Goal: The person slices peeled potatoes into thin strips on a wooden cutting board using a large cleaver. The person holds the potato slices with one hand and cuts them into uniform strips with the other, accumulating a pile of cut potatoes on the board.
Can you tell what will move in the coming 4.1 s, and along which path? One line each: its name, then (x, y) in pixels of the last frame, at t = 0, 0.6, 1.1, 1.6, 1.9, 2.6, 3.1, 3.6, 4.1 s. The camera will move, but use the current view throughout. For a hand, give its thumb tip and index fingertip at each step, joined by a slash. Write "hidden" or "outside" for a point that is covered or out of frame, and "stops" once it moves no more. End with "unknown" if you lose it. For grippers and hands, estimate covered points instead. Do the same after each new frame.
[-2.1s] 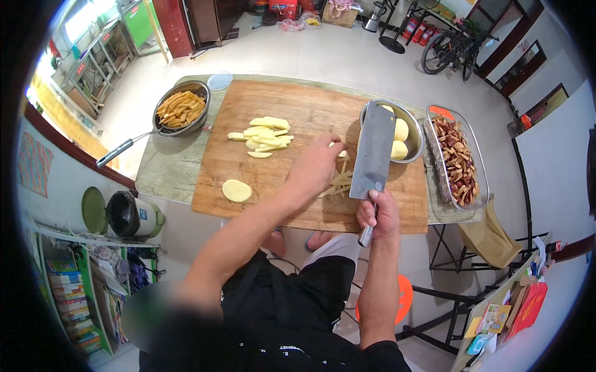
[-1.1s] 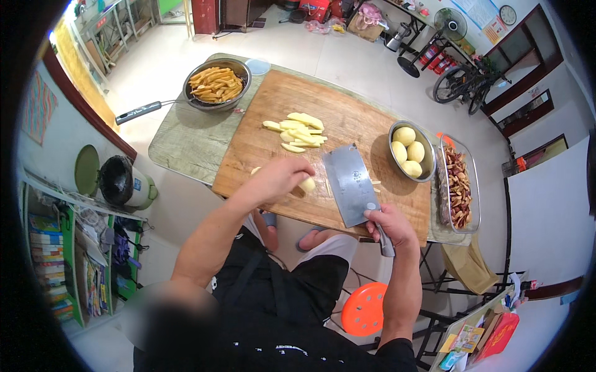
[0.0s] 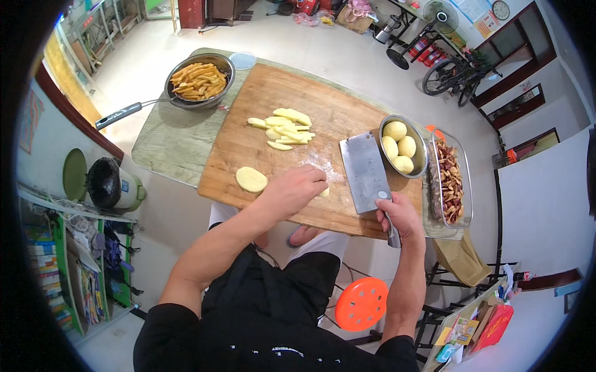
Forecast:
large steel cleaver: (368, 179) (346, 182) (343, 178) (347, 182) (346, 183) (347, 184) (353, 185) (343, 183) (346, 185)
right hand: (376, 202)/(377, 209) (364, 213)/(371, 220) (359, 210)/(367, 223) (361, 215)/(367, 230) (361, 217)/(369, 233) (360, 218)/(367, 233) stops

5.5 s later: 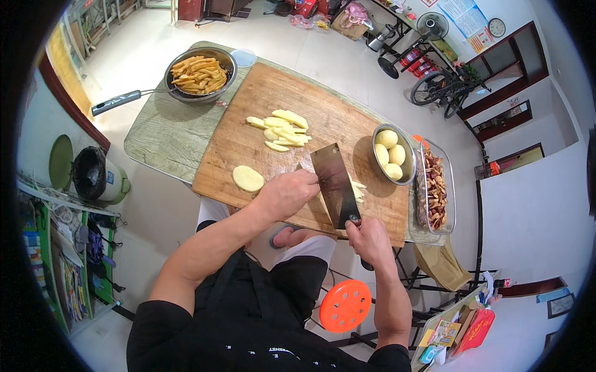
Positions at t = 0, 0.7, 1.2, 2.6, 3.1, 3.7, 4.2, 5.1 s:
large steel cleaver: (337, 190) (338, 191) (332, 192) (354, 198) (352, 204) (358, 200) (351, 192) (397, 204)
small potato slice: hidden hidden hidden (315, 174) (322, 186) hidden hidden hidden
oval potato slice: (248, 179) (248, 179) (248, 179) (248, 179) (248, 179) (253, 181) (298, 195) hidden
left hand: (311, 196)/(310, 194) (312, 197)/(307, 196) (312, 197)/(307, 197) (309, 158)/(322, 166) (315, 165)/(316, 156) (254, 193)/(257, 168) (298, 191)/(306, 181) (326, 184)/(329, 167)
right hand: (348, 224)/(353, 236) (348, 226)/(352, 237) (346, 225)/(353, 234) (352, 225)/(350, 231) (348, 232)/(346, 237) (358, 223)/(357, 229) (353, 226)/(355, 231) (380, 225)/(375, 228)

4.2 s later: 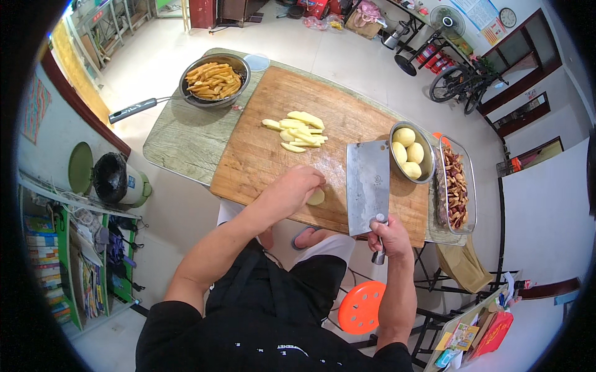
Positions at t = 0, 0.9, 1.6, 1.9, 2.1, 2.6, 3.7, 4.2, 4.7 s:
large steel cleaver: (369, 192) (416, 203) (344, 187) (337, 189) (337, 189) (338, 187) (334, 188) stops
oval potato slice: (315, 195) hidden (323, 201) stops
left hand: (315, 191)/(323, 181) (344, 183)/(346, 166) (311, 208)/(321, 198) (301, 217)/(320, 200) (298, 222)/(320, 200) (311, 212)/(319, 202) stops
right hand: (371, 226)/(373, 231) (398, 224)/(393, 227) (361, 220)/(366, 222) (363, 219)/(367, 220) (365, 218)/(370, 220) (359, 218)/(365, 220) (360, 217)/(367, 220) (357, 218)/(362, 220) (353, 215)/(359, 218)

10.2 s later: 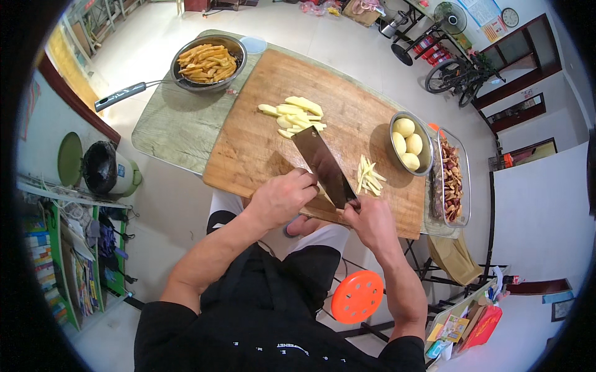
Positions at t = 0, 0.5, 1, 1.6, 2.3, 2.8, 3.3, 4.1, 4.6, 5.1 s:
large steel cleaver: (327, 171) (318, 171) (319, 172) (320, 171) (325, 171) (314, 169) (315, 169) (321, 172) (320, 172) (315, 171)

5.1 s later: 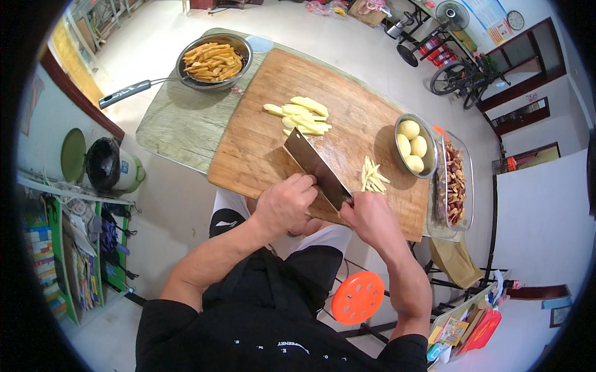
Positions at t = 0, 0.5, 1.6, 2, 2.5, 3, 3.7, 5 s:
large steel cleaver: (319, 172) (353, 168) (383, 181) (393, 188) (398, 212) (388, 222) (378, 207) (363, 196)
oval potato slice: hidden (319, 183) (322, 180) (322, 181) (332, 163) (323, 169) (354, 152) hidden
left hand: (309, 202)/(312, 193) (313, 165)/(319, 153) (315, 181)/(331, 159) (313, 183)/(325, 171) (321, 165)/(325, 159) (311, 172)/(316, 165) (351, 155)/(351, 144) (360, 195)/(355, 162)
right hand: (346, 206)/(355, 209) (353, 201)/(353, 207) (376, 208)/(374, 212) (383, 213)/(378, 217) (386, 235)/(381, 237) (379, 242)/(375, 244) (371, 225)/(365, 230) (343, 219)/(337, 224)

